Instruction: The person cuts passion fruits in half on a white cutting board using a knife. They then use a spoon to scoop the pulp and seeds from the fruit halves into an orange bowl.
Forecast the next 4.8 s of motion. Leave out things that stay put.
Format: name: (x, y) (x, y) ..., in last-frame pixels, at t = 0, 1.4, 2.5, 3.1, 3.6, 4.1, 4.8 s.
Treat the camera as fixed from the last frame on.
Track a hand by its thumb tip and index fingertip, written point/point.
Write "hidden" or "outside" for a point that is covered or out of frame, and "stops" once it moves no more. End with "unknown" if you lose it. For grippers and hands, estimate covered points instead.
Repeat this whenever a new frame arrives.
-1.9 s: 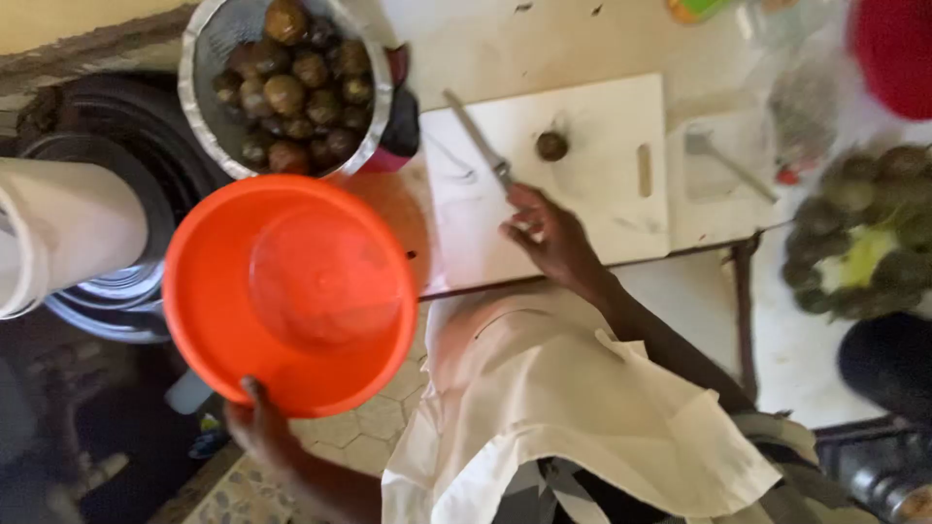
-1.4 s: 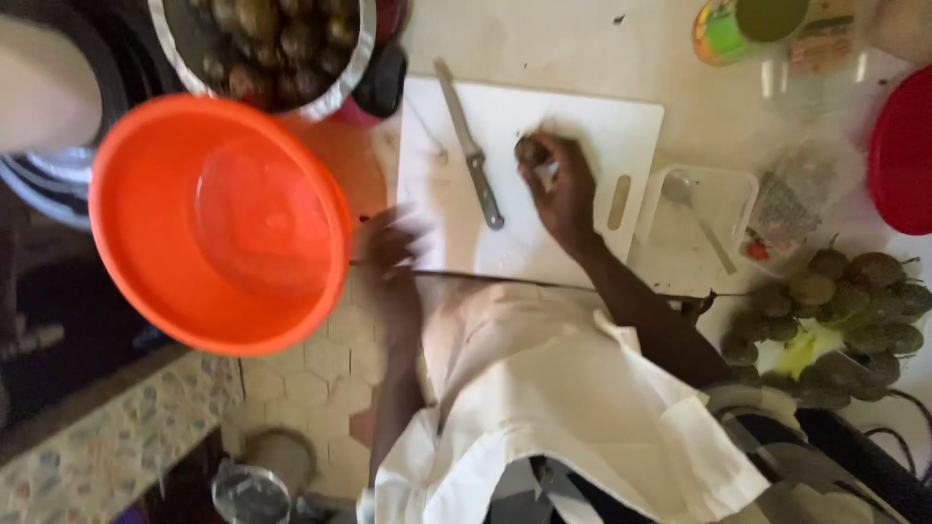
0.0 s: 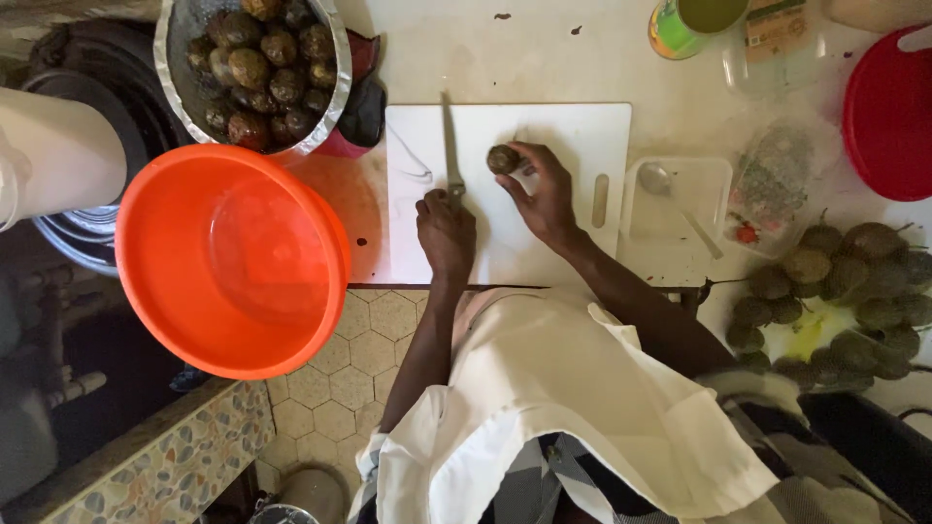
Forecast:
kitchen knife: (450, 157) (487, 160) (475, 223) (473, 205) (475, 200) (466, 185) (460, 172)
dark passion fruit: (502, 159) (485, 156) (482, 168) (486, 150) (492, 147) (462, 167) (461, 166)
left hand: (455, 213)/(441, 194) (487, 214)/(473, 206) (475, 276)/(461, 269) (474, 245)/(455, 241) (470, 247)/(458, 257) (473, 231)/(461, 237) (467, 218)/(451, 217)
right hand: (495, 175)/(508, 145) (489, 162)/(493, 147) (483, 167)/(490, 151) (494, 161)/(496, 144) (492, 160)/(500, 143) (467, 177)/(470, 159) (470, 176)/(463, 156)

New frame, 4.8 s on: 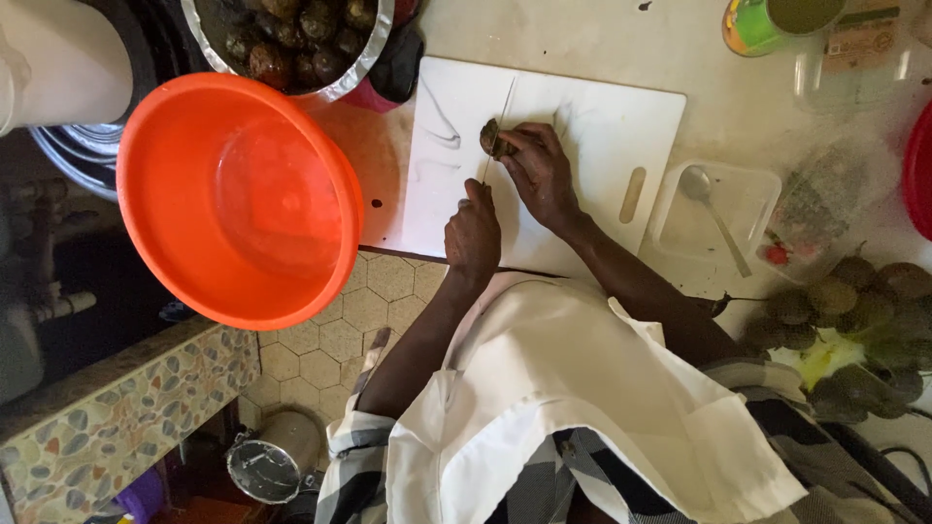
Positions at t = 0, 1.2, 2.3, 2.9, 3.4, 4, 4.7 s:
kitchen knife: (492, 144) (465, 186) (437, 188) (452, 191) (523, 178) (534, 170) (543, 155)
greenish-brown passion fruit: hidden (323, 61) outside (483, 76) (557, 145) stops
left hand: (490, 194)/(473, 190) (467, 236)/(463, 249) (429, 238)/(424, 246) (446, 234)/(443, 240) (513, 224)/(506, 229) (523, 218)/(513, 222) (533, 201)/(521, 210)
right hand: (504, 152)/(500, 129) (504, 146)/(504, 131) (268, 8)/outside (462, 88)/(491, 46) (542, 163)/(565, 123) (552, 153)/(566, 126) (557, 146)/(571, 125)

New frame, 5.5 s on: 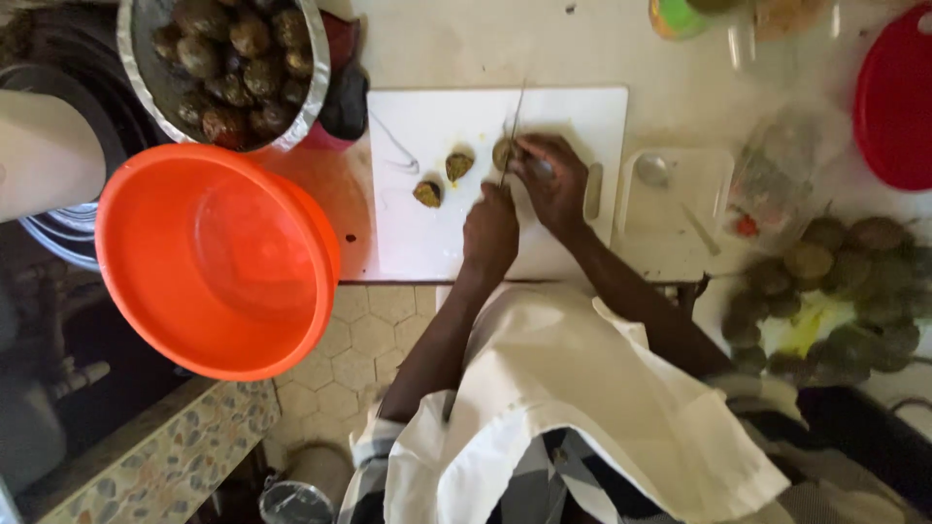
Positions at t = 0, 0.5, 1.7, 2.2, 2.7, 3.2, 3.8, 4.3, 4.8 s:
kitchen knife: (511, 146) (495, 198) (442, 244) (435, 233) (449, 225) (465, 200) (505, 181) (500, 186) (510, 163)
greenish-brown passion fruit: (508, 154) (500, 156) (441, 147) stops
orange-brown passion fruit: outside outside outside outside outside (465, 137) (518, 166) (509, 168) (510, 167)
left hand: (505, 193)/(485, 191) (487, 251)/(473, 241) (450, 288)/(450, 298) (435, 271)/(428, 278) (435, 273)/(427, 276) (455, 246)/(448, 246) (496, 228)/(486, 236) (494, 233)/(484, 242) (495, 216)/(479, 210)
right hand: (510, 159)/(519, 138) (517, 152)/(522, 129) (464, 129)/(460, 110) (260, 83)/(264, 40) outside (470, 157)/(499, 117) (520, 178)/(533, 151) (512, 176)/(522, 154) (517, 177)/(523, 155)

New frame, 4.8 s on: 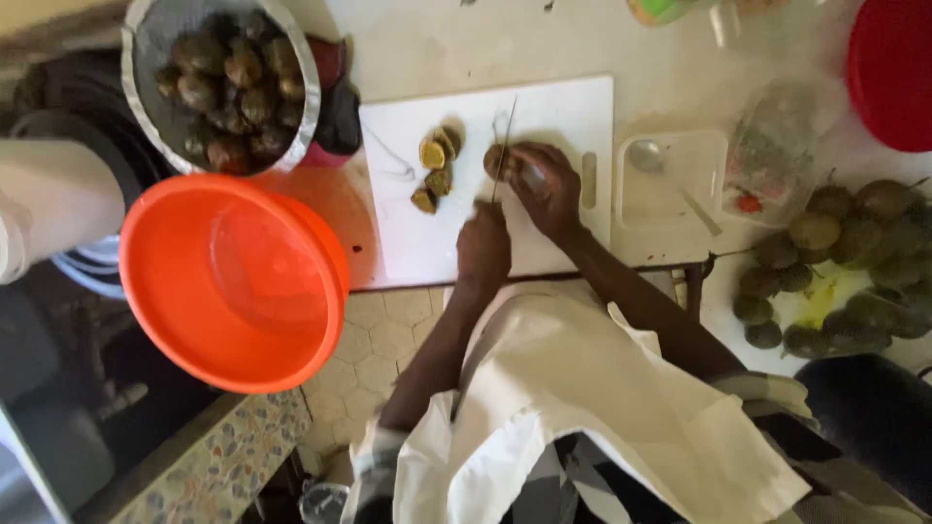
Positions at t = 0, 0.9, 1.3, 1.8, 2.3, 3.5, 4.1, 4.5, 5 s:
kitchen knife: (502, 157) (483, 222) (434, 227) (409, 230) (398, 215) (410, 234) (453, 202) (493, 182) (494, 182)
orange-brown passion fruit: (499, 162) (509, 160) (490, 172) (458, 167) stops
reddish-brown passion fruit: (229, 153) (229, 153) (229, 153) (229, 153) (229, 153) (171, 114) (509, 160) stops
left hand: (493, 211)/(477, 207) (484, 266)/(475, 276) (446, 267)/(450, 283) (423, 272)/(433, 284) (418, 260)/(424, 271) (412, 264)/(408, 269) (455, 246)/(449, 262) (485, 234)/(481, 237) (488, 237)/(475, 232)
right hand: (507, 170)/(511, 149) (509, 165)/(511, 145) (495, 170)/(493, 152) (487, 159)/(483, 140) (459, 147)/(458, 114) (177, 143)/(157, 86) (488, 169)/(511, 132) (509, 171)/(520, 142) (507, 171)/(521, 147)

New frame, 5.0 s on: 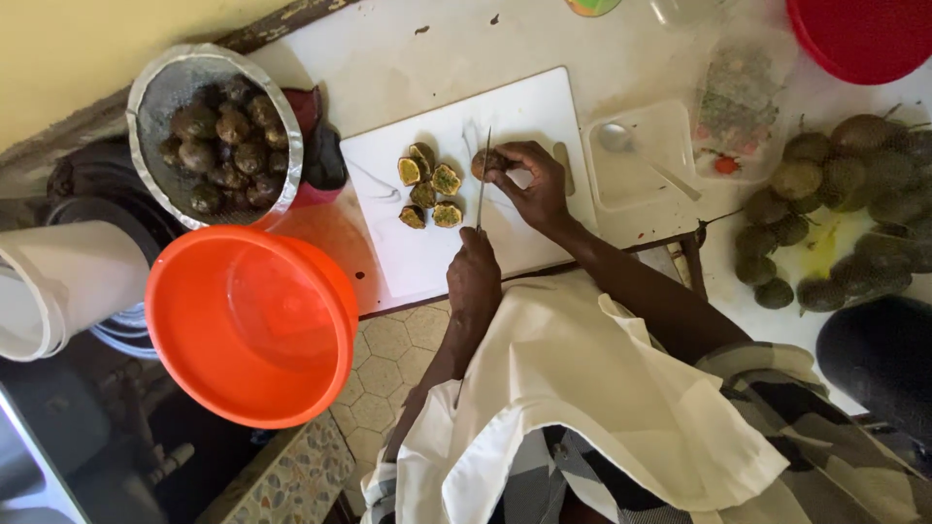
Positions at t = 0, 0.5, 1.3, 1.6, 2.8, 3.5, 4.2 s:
kitchen knife: (482, 186) (492, 154) (494, 152) (493, 206) (408, 246) (392, 241) (419, 247)
reddish-brown passion fruit: (488, 164) (488, 166) (488, 168) (489, 180) (459, 175) (446, 181) hidden
left hand: (485, 240)/(473, 238) (497, 201)/(488, 206) (497, 214)/(484, 202) (493, 259)/(475, 244) (424, 286)/(432, 299) (407, 281)/(414, 293) (430, 283)/(432, 293)
right hand: (489, 171)/(498, 147) (492, 170)/(498, 150) (492, 175)/(498, 155) (493, 174)/(500, 153) (467, 167)/(472, 141) (435, 213)/(428, 174) (437, 210)/(428, 183)

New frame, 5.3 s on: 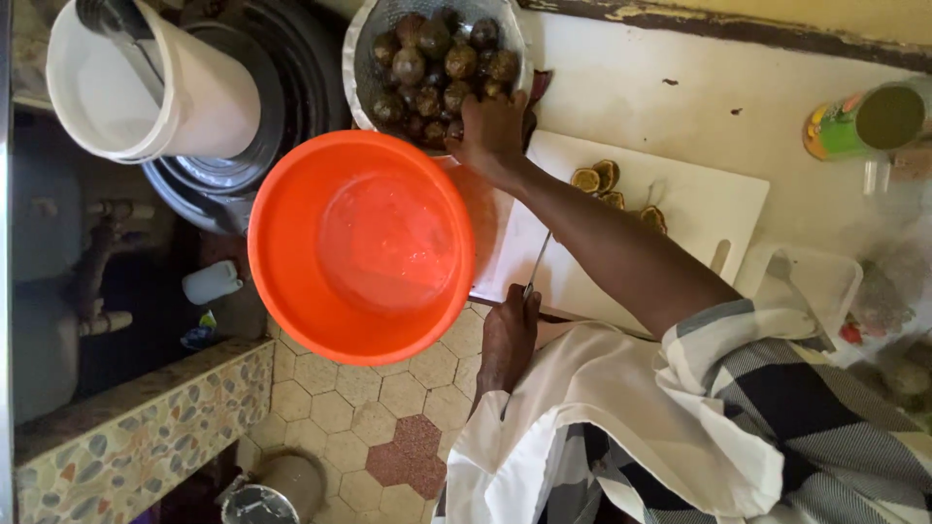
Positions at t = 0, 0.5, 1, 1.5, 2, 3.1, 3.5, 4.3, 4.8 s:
kitchen knife: (539, 262) (583, 268) (611, 256) (652, 238) (651, 238) (644, 228) (653, 209) stops
dark purple passion fruit: hidden (650, 212) (685, 267) (686, 235) (681, 230) (681, 214) (679, 217) stops
left hand: (535, 296)/(527, 303) (577, 295)/(563, 300) (598, 285)/(580, 291) (633, 274)/(611, 288) (630, 278)/(613, 289) (626, 270)/(610, 280) (634, 260)/(625, 263) (629, 255)/(624, 247) (622, 257)/(614, 255)
right hand: (448, 142)/(468, 123) (646, 225)/(667, 201) (675, 273)/(696, 254) (682, 240)/(697, 221) (671, 233)/(689, 220) (676, 218)/(689, 205) (671, 220)/(688, 208) (671, 219)/(684, 209) (663, 221)/(675, 213)

